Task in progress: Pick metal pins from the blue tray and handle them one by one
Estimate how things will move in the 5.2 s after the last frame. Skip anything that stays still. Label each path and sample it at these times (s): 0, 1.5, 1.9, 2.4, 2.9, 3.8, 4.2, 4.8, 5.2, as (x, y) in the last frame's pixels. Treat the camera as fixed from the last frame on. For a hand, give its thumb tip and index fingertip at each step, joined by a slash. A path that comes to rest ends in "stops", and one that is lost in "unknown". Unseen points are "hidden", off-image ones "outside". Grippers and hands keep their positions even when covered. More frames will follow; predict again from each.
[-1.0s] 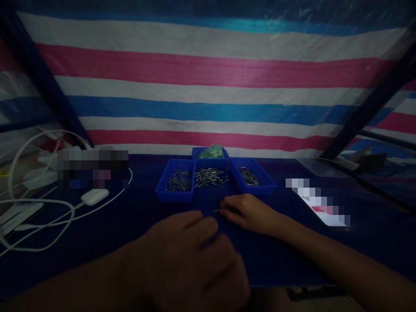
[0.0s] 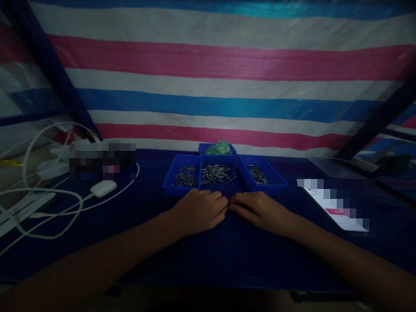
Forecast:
thin metal pin: hidden (229, 206) (230, 203) (232, 204) (230, 203) hidden hidden hidden (230, 197)
left hand: (226, 210)/(220, 209) (222, 209)/(221, 210) (227, 208)/(223, 206) (228, 207)/(226, 205) (226, 208)/(222, 206) (230, 211)/(226, 209) (234, 217)/(227, 215) (232, 216)/(233, 210) (223, 202)/(223, 200)
right hand: (233, 208)/(232, 211) (235, 213)/(232, 214) (236, 206)/(235, 208) (236, 208)/(237, 211) (237, 206)/(235, 207) (238, 212)/(239, 214) (239, 218)/(240, 219) (237, 211)/(235, 214) (238, 203)/(235, 205)

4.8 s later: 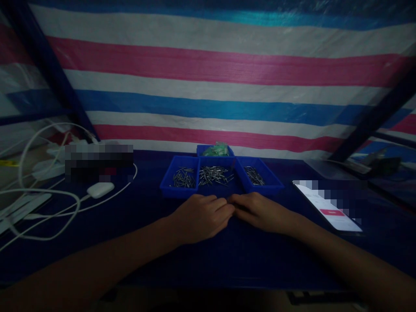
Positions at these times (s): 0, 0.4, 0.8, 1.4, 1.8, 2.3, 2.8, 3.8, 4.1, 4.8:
thin metal pin: hidden (227, 198) (226, 206) (227, 208) (228, 208) (231, 207) (226, 204) (228, 205) (229, 207) hidden
left hand: (228, 217)/(230, 211) (220, 202)/(220, 200) (221, 208)/(218, 209) (224, 211)/(222, 212) (224, 211)/(224, 211) (228, 212)/(229, 210) (221, 208)/(219, 206) (224, 208)/(224, 205) (227, 212)/(228, 209) (194, 174)/(193, 174)
right hand: (234, 211)/(232, 214) (234, 204)/(232, 206) (234, 211)/(225, 209) (235, 212)/(227, 210) (234, 212)/(228, 210) (233, 212)/(234, 215) (234, 207)/(231, 206) (234, 210)/(234, 212) (232, 213)/(235, 215) (231, 207)/(224, 196)

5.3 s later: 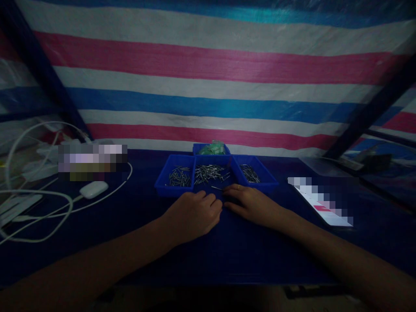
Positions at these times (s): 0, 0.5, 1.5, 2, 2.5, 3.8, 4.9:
thin metal pin: (217, 188) (221, 204) (221, 221) (221, 222) (222, 224) (224, 207) (222, 204)
right hand: (227, 204)/(221, 196) (229, 204)/(228, 207) (233, 221)/(229, 228) (234, 222)/(228, 227) (235, 223)/(230, 229) (230, 208)/(226, 210) (227, 207)/(227, 212)

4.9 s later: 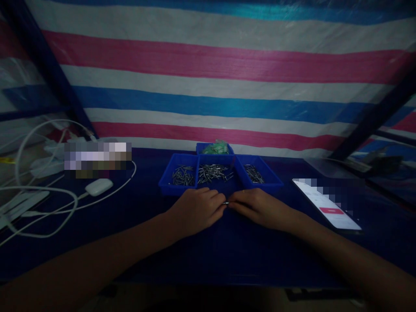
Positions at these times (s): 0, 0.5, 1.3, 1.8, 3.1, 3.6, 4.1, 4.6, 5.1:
left hand: (223, 207)/(220, 206) (221, 202)/(218, 202) (217, 203)/(214, 204) (218, 201)/(215, 202) (222, 208)/(221, 206) (218, 201)/(215, 203) (216, 199)/(214, 201) (218, 204)/(212, 204) (213, 205)/(210, 198)
right hand: (232, 207)/(231, 212) (232, 204)/(230, 207) (235, 200)/(229, 200) (236, 201)/(231, 202) (232, 207)/(232, 207) (235, 202)/(236, 205) (235, 203)/(234, 203) (257, 175)/(260, 178) (235, 205)/(232, 206)

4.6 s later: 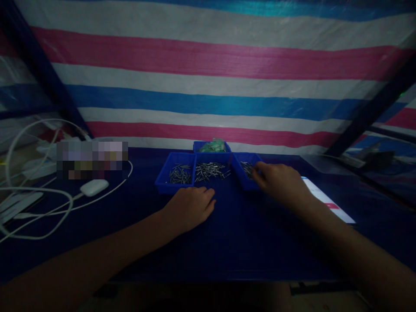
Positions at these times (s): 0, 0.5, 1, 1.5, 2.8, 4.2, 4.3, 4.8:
thin metal pin: hidden hidden hidden hidden (230, 185) (222, 204) (220, 204) (224, 203)
left hand: (214, 201)/(209, 201) (210, 203)/(207, 196) (206, 203)/(202, 208) (214, 208)/(215, 201) (216, 214)/(210, 216) (217, 210)/(212, 210) (217, 208)/(213, 207) (218, 205)/(213, 206)
right hand: (253, 171)/(257, 175) (232, 202)/(229, 203) (225, 204)/(218, 191) (222, 198)/(217, 184) (237, 197)/(228, 197) (233, 209)/(219, 213) (233, 208)/(219, 209) (229, 207)/(229, 209)

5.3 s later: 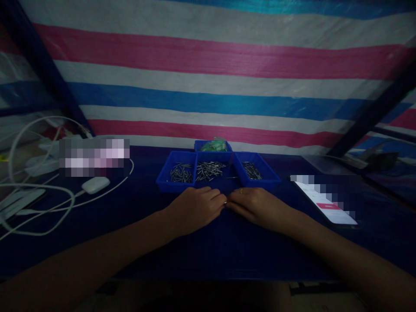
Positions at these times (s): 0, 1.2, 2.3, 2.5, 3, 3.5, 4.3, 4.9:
thin metal pin: (226, 204) (225, 200) (226, 198) (224, 196) (226, 193) (225, 198) (223, 206) (225, 198)
left hand: (223, 207)/(218, 206) (221, 203)/(217, 202) (223, 201)/(218, 201) (217, 198)/(213, 200) (220, 197)/(216, 197) (225, 207)/(226, 206) (225, 212)/(216, 207) (218, 200)/(214, 201)
right hand: (229, 207)/(232, 210) (231, 205)/(233, 208) (233, 202)/(232, 206) (235, 200)/(231, 201) (235, 196)/(230, 198) (229, 205)/(232, 212) (230, 209)/(230, 213) (234, 201)/(233, 204)

